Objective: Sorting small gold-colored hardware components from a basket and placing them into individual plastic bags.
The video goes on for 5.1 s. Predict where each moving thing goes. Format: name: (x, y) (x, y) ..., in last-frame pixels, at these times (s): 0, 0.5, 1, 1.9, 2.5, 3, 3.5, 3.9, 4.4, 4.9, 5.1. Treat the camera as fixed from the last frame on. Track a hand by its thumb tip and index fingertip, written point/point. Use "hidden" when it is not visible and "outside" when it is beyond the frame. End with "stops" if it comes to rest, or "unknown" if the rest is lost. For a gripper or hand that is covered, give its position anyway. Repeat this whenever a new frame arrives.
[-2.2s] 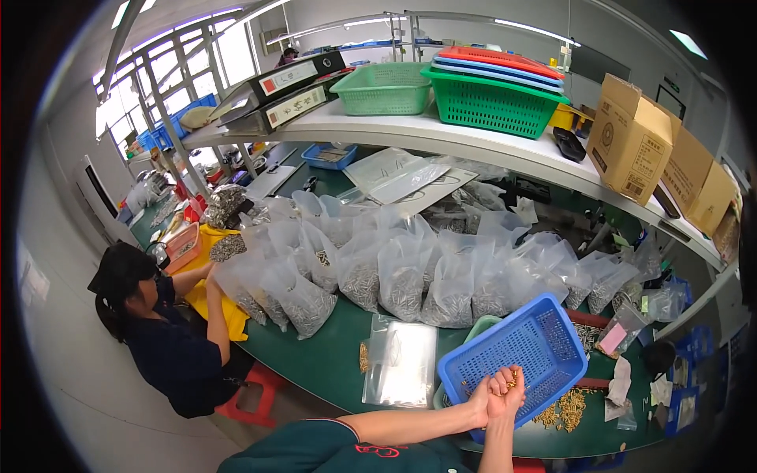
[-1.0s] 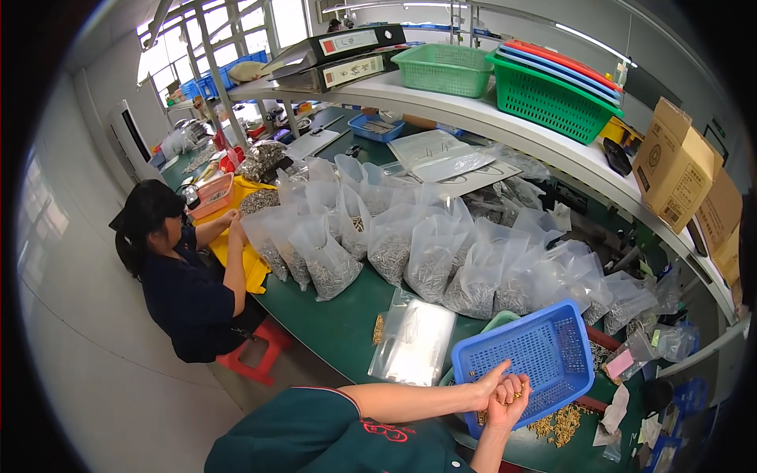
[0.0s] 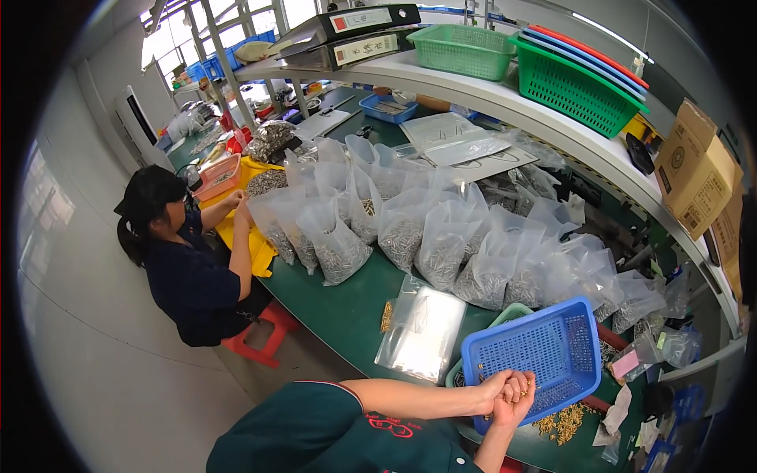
handful of gold components: (524, 391) (527, 399) (515, 409) (523, 405) (527, 404) (521, 408) (518, 411) (520, 410) stops
right hand: (531, 377)/(530, 377) (536, 385)/(534, 386) (524, 397)/(522, 392) (530, 390)/(521, 389) (532, 391)/(522, 386) (528, 389)/(517, 386) (519, 390)/(510, 387) (525, 394)/(516, 386) (525, 390)/(512, 382) (534, 386)/(524, 380) (533, 385)/(521, 380)

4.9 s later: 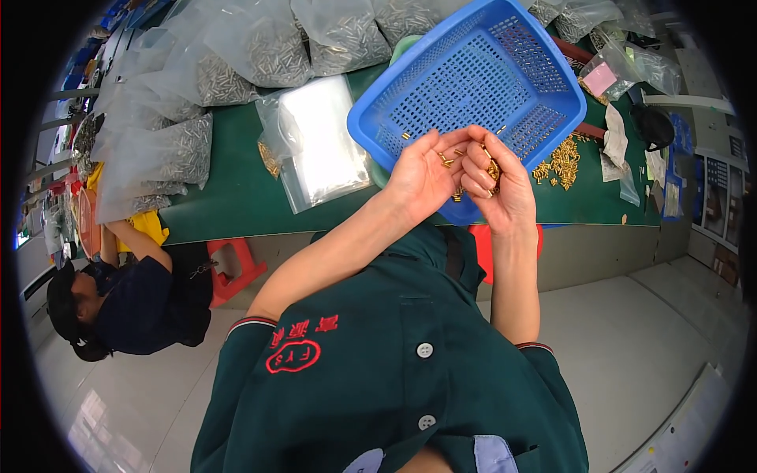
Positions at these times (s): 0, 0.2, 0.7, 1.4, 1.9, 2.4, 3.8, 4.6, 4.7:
handful of gold components: (492, 171) (491, 174) (503, 171) (507, 172) (481, 169) (484, 157) (483, 160) (474, 169) (474, 169)
small batch of gold components: (448, 158) (448, 158) (447, 153) (446, 155) (449, 165) (416, 170) hidden hidden hidden
left hand: (433, 131)/(474, 134) (432, 130)/(469, 132) (430, 125)/(464, 126) (445, 153)/(463, 128) (449, 175)/(460, 138) (387, 157)/(422, 136) (266, 128)/(281, 124) (279, 133)/(284, 135) (276, 135)/(280, 137)
right hand: (492, 137)/(471, 133) (489, 136)/(466, 135) (500, 138)/(475, 138) (509, 141)/(495, 136) (482, 149)/(469, 140) (486, 138)/(476, 129) (482, 141)/(475, 131) (478, 148)/(469, 139) (477, 148)/(468, 138)

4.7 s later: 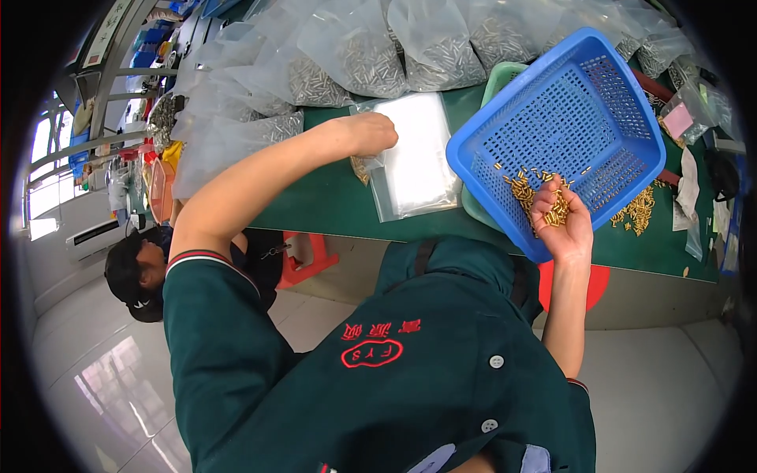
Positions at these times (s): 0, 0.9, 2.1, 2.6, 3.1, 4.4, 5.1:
small clear bag of gold components: (362, 168) (355, 169) (347, 158) (345, 154) stops
left hand: (370, 145)/(373, 147) (339, 168)/(344, 163) (348, 158)/(339, 150) (356, 161)/(340, 140) (345, 153)/(305, 130) (406, 140)/(448, 125) (529, 143)/(565, 149)

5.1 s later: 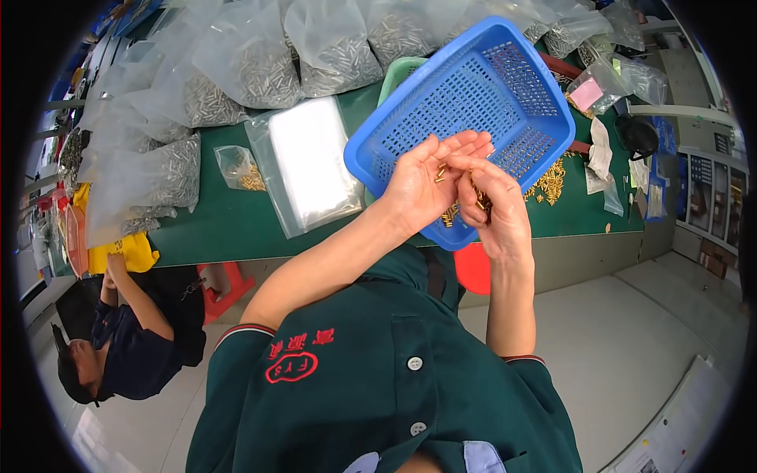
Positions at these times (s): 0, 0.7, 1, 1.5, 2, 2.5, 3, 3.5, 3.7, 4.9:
handful of gold components: (483, 199) (494, 205) (510, 199) (508, 192) (499, 194) (493, 195) (486, 197) (485, 192) (476, 199) (506, 197)
small batch of gold components: (440, 173) (444, 174) (436, 174) (288, 189) hidden hidden hidden hidden hidden hidden
small batch of gold components: hidden hidden hidden hidden hidden hidden hidden (443, 161) (446, 164) (424, 161)
left hand: (432, 135)/(471, 136) (435, 139)/(475, 140) (427, 148)/(471, 136) (274, 164)/(283, 163) (226, 139)/(227, 149) (230, 155)/(238, 154) (406, 119)/(449, 128) (434, 129)/(471, 129) (436, 129)/(476, 132) (421, 144)/(456, 124)
right hand: (477, 172)/(452, 162) (488, 172)/(464, 161) (508, 169)/(482, 155) (505, 167)/(481, 154) (492, 165)/(467, 154) unknown

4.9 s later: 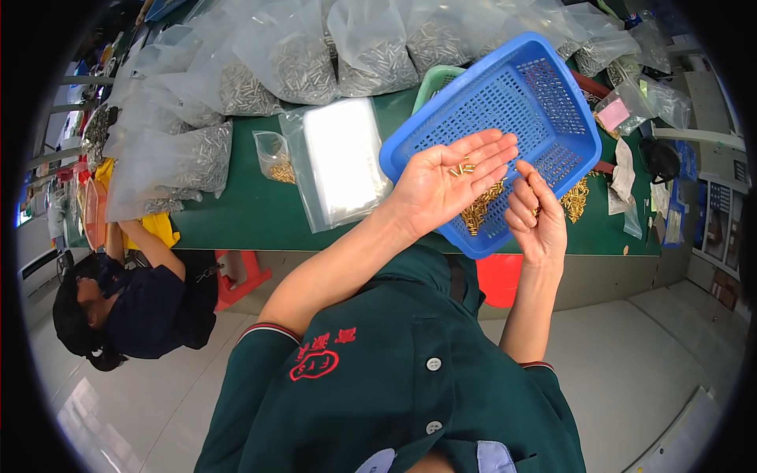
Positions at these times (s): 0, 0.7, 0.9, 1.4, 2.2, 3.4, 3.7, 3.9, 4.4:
handful of gold components: (535, 212) (521, 208) (521, 209) (521, 211) (520, 207) (522, 214) (546, 214) (543, 208) (532, 202)
left hand: (460, 152)/(494, 136) (279, 124)/(275, 135) (277, 135)/(274, 140) (277, 132)/(288, 129) (478, 141)/(514, 146) unknown
right hand: (536, 177)/(517, 164) (515, 180)/(504, 170) unknown

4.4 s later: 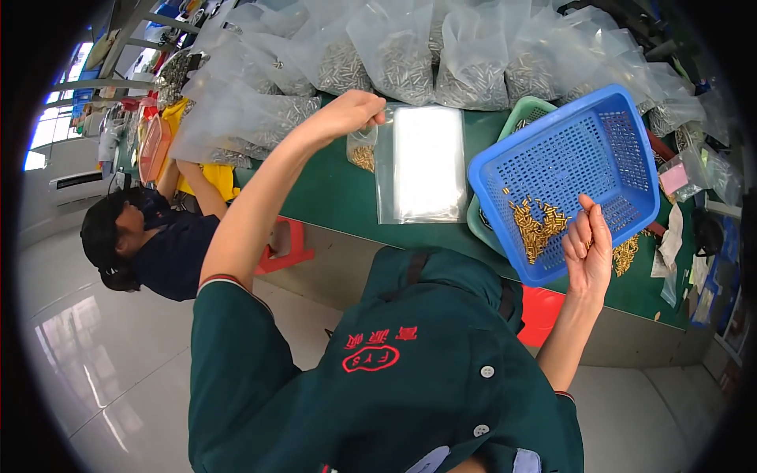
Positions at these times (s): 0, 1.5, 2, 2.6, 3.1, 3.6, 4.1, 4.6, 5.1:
handful of gold components: (589, 242) (567, 244) (570, 242) (588, 250) (600, 253) (599, 253) (591, 247) stops
small batch of gold components: hidden (559, 213) (557, 214) (553, 211) (551, 208) (545, 205) (532, 200) (431, 128) hidden
left hand: (381, 101)/(376, 122) (553, 178)/(580, 197) (556, 182)/(583, 197) (556, 178)/(584, 191) (548, 211)/(580, 182) (542, 205)/(575, 180) (528, 164)/(559, 174) (424, 107)/(441, 118) (372, 104)/(366, 119)
right hand: (597, 210)/(580, 197) (575, 214)/(551, 200) (575, 207)/(555, 202) (589, 223)/(573, 208) (602, 228)/(587, 208) (601, 227)/(587, 207) (593, 222)/(580, 203) stops

